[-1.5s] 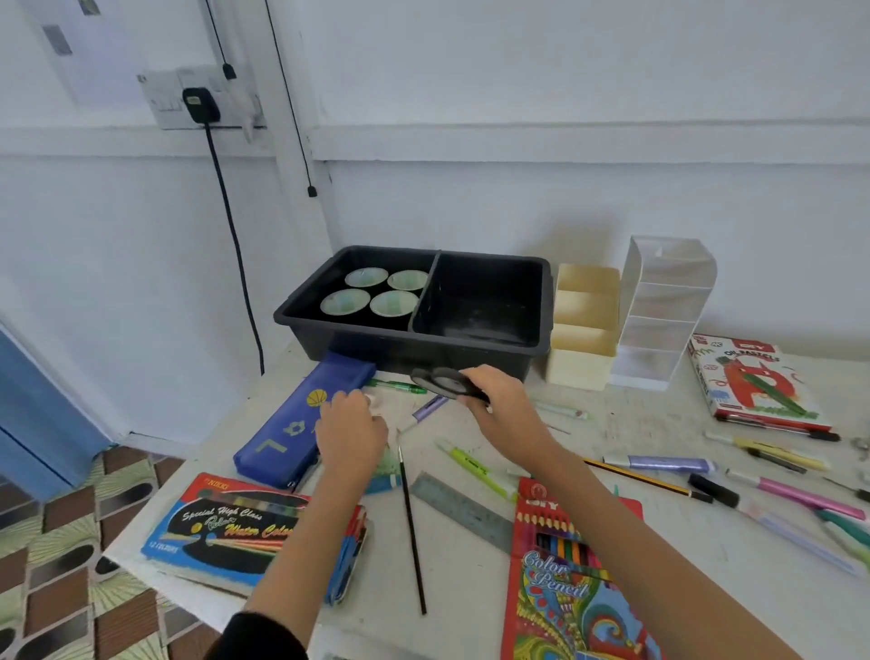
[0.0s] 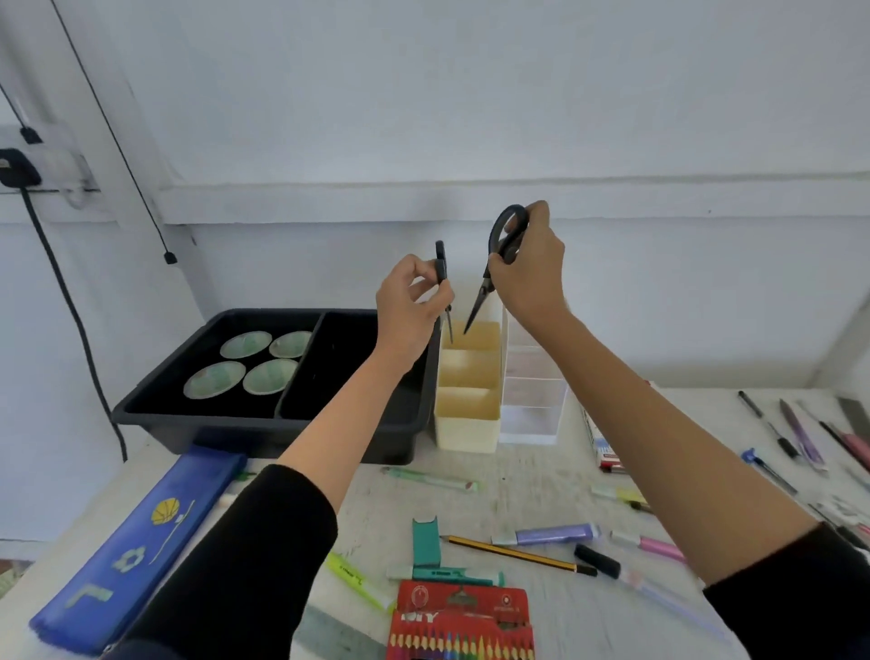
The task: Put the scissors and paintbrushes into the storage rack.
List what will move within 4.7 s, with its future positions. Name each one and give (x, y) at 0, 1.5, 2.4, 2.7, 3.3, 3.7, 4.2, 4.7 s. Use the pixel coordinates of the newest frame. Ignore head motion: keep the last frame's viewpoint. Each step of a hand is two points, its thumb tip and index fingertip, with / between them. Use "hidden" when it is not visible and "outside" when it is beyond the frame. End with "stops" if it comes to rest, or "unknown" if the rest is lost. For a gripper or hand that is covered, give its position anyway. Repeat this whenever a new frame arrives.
large black scissors: (498, 259) (494, 310) stops
small black scissors: (443, 282) (464, 331) stops
white marker with black cap: (646, 588) (646, 588) (766, 565) outside outside outside outside (631, 448)
white marker with red cap: hidden outside outside outside outside outside outside (549, 437)
black marker with red cap: hidden hidden outside outside outside outside outside (602, 433)
left hand: (446, 285)/(435, 287) (465, 382)/(475, 360) (672, 510)/(678, 512) outside/(863, 631) outside outside outside (559, 411)/(545, 394)
right hand: (501, 260)/(515, 232) (502, 353)/(486, 344) (773, 622)/(753, 564) outside outside outside outside (601, 455)/(603, 439)

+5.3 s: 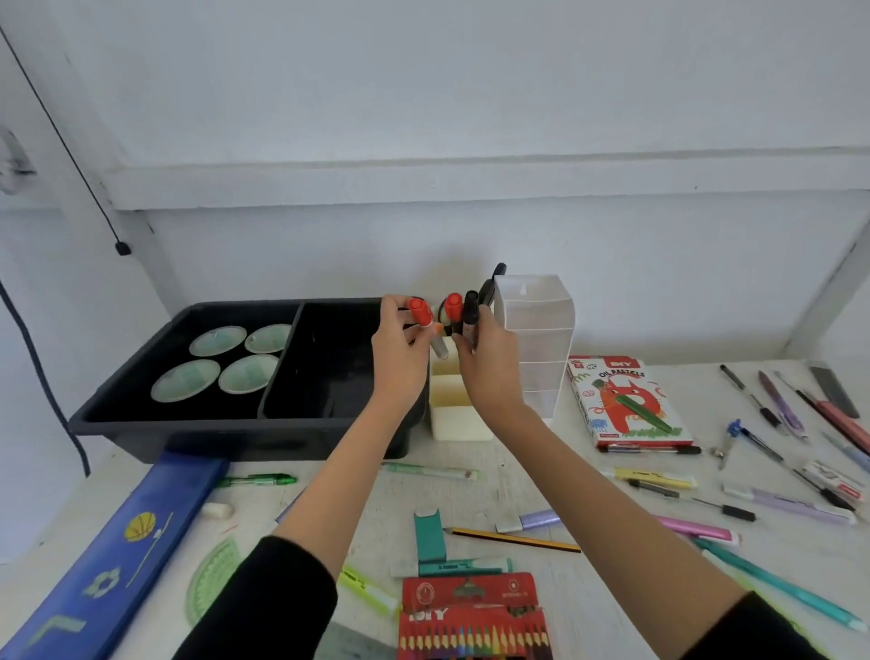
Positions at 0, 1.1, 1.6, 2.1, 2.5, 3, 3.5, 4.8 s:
white marker with black cap: (470, 316) (447, 363) stops
white marker with red cap: (428, 327) (433, 351) stops
black marker with red cap: (454, 313) (435, 342) stops
thin black paintbrush: (268, 655) (268, 655) outside (379, 626) (614, 574) (803, 534) outside outside
long black paintbrush: (816, 406) (816, 406) (816, 406) (816, 406) (816, 406) (816, 406) (816, 416) outside
left hand: (431, 324)/(420, 309) (239, 473)/(249, 435) (255, 585)/(240, 588) (367, 515)/(371, 534) (607, 481)/(602, 473) (771, 452)/(764, 450) (837, 440)/(829, 436) outside
right hand: (462, 331)/(463, 319) (375, 399)/(361, 375) (358, 541)/(330, 538) (463, 518)/(442, 516) (677, 532)/(649, 509) outside (847, 444)/outside outside

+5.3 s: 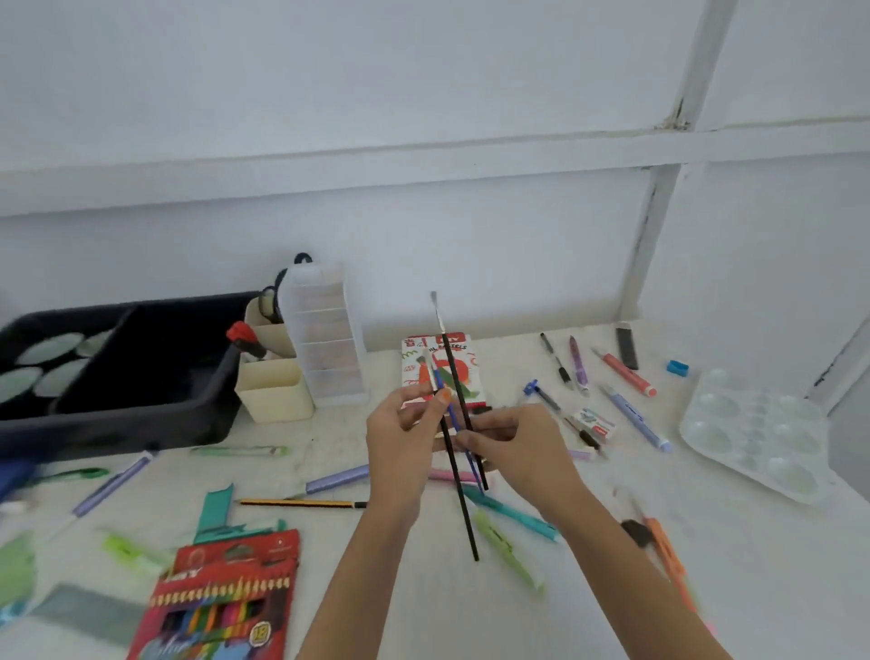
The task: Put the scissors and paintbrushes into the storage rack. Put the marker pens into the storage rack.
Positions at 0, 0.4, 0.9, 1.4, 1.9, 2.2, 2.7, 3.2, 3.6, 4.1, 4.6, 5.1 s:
thin black paintbrush: (454, 463) (219, 404) (162, 262) (210, 271) (234, 296) (226, 300) stops
long black paintbrush: (459, 392) (246, 345) (213, 217) (252, 245) (251, 286) (243, 297) stops
blue paintbrush: (457, 422) (237, 374) (191, 224) (248, 264) (254, 300) (245, 312) stops
black ballpoint pen: (439, 410) (439, 410) (439, 410) (439, 410) (439, 410) (439, 410) (439, 410) (439, 410) (439, 410) (449, 409) (454, 424) (437, 414)
black ballpoint pen: (459, 450) (459, 450) (459, 450) (459, 450) (459, 450) (459, 450) (459, 450) (459, 450) (459, 450) (473, 439) (488, 409) (472, 399)
left hand: (442, 396)/(438, 389) (210, 357)/(213, 341) (164, 227)/(158, 212) (212, 258)/(202, 250) (238, 312)/(237, 285) (215, 310)/(196, 276) (86, 451)/(88, 424) (162, 490)/(167, 472) (377, 443)/(390, 429) (418, 413)/(424, 403) (429, 413)/(423, 409) (421, 408)/(424, 404)
right hand: (457, 438)/(451, 427) (232, 391)/(222, 388) (180, 257)/(195, 253) (247, 279)/(247, 270) (254, 310)/(255, 311) (244, 317)/(241, 319) (142, 416)/(119, 414) (228, 479)/(203, 484) (445, 449)/(429, 441) (496, 443)/(484, 433) (503, 420)/(493, 408) (474, 402)/(470, 386)

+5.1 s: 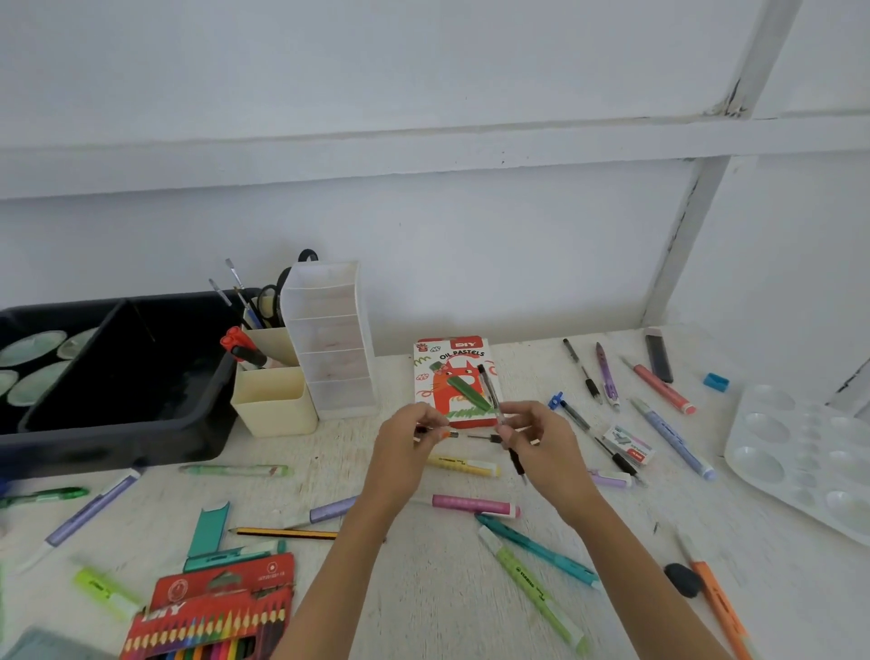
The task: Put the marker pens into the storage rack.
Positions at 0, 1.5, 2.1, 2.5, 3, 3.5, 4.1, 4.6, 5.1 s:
black ballpoint pen: (459, 434) hidden (252, 387) stops
black ballpoint pen: (500, 419) hidden (277, 388) stops
black gel pen: (600, 440) (600, 440) (574, 420) (635, 413) (636, 407) (560, 402) (334, 392) (270, 367) (288, 382)
black gel pen: (582, 369) (582, 369) (582, 369) (582, 369) (576, 362) (501, 381) (228, 361) (184, 355) (264, 384)
left hand: (442, 427)/(446, 423) (292, 354)/(300, 337) (532, 375)/(542, 365) (577, 361)/(577, 355) (588, 368)/(560, 344) (508, 371)/(523, 361) (224, 361)/(227, 343) (186, 353)/(177, 331) (268, 403)/(278, 375)
right hand: (502, 423)/(497, 405) (339, 368)/(334, 355) (595, 421)/(592, 422) (641, 387)/(640, 384) (640, 385)/(639, 384) (560, 386)/(570, 342) (342, 359)/(366, 329) (270, 350)/(279, 340) (283, 388)/(278, 371)

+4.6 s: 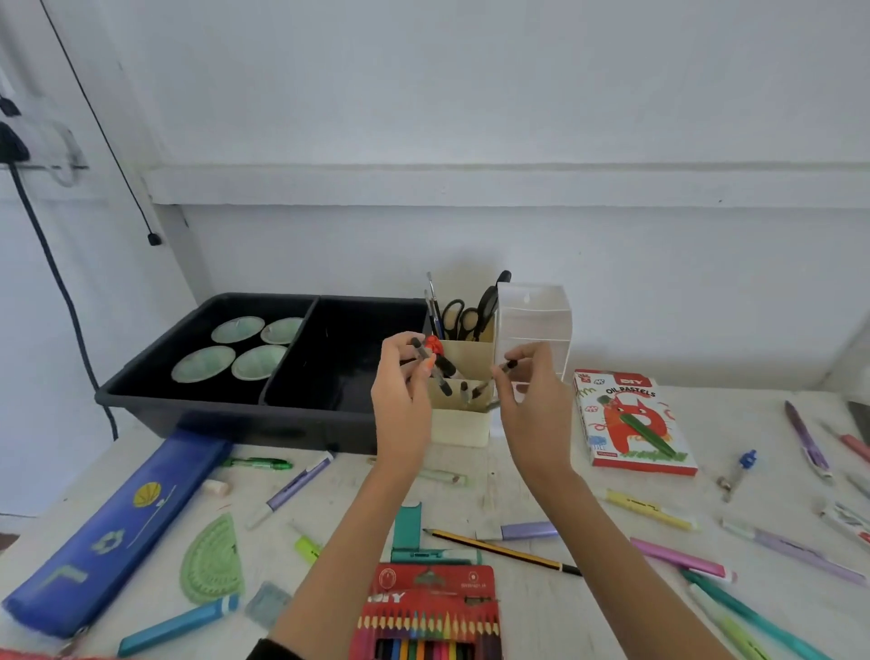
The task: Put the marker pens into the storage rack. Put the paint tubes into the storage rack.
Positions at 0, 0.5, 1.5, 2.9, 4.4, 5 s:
black gel pen: (491, 381) (482, 395) (473, 399) stops
black gel pen: (426, 359) (467, 395) stops
purple highlighter: (529, 531) (529, 531) (529, 531) (763, 501) (553, 334) (563, 335)
yellow highlighter: (650, 510) (650, 510) (650, 510) (672, 469) (549, 331) (543, 333)
left hand: (425, 357)/(424, 337) (469, 413)/(479, 388) (451, 490)/(457, 464) (667, 474)/(673, 442) (542, 338)/(561, 324) (528, 339)/(547, 330)
right hand: (496, 366)/(508, 357) (484, 401)/(477, 384) (533, 511)/(511, 474) (785, 487)/(785, 465) (555, 343)/(547, 334) (560, 339)/(557, 332)

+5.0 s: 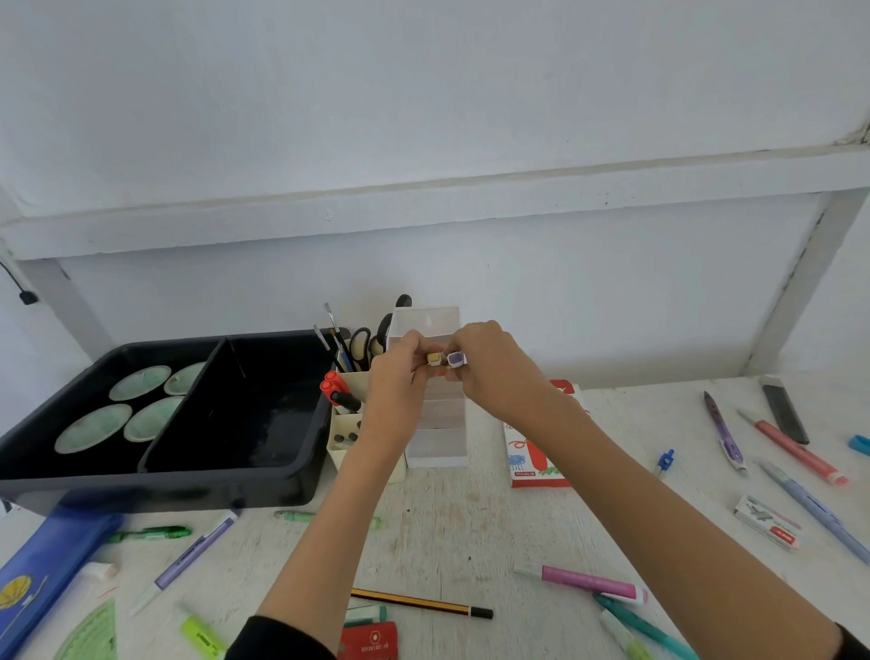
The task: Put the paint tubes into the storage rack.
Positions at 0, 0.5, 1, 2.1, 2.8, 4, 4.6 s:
pink highlighter: (589, 582) (589, 582) (589, 582) (634, 564) (579, 429) (383, 351) (407, 362)
pale lilac highlighter: (724, 577) (724, 577) (724, 577) (715, 570) (651, 508) (423, 363) (424, 362)
left hand: (421, 367)/(437, 356) (425, 364)/(442, 357) (430, 367)/(443, 358) (644, 557)/(645, 542) (585, 437)/(582, 419) (387, 358)/(391, 335) (406, 368)/(417, 358)
right hand: (454, 363)/(453, 356) (464, 369)/(450, 361) (456, 372)/(448, 334) (718, 572)/(696, 558) (645, 489)/(639, 470) (431, 371)/(424, 357) (454, 372)/(434, 338)

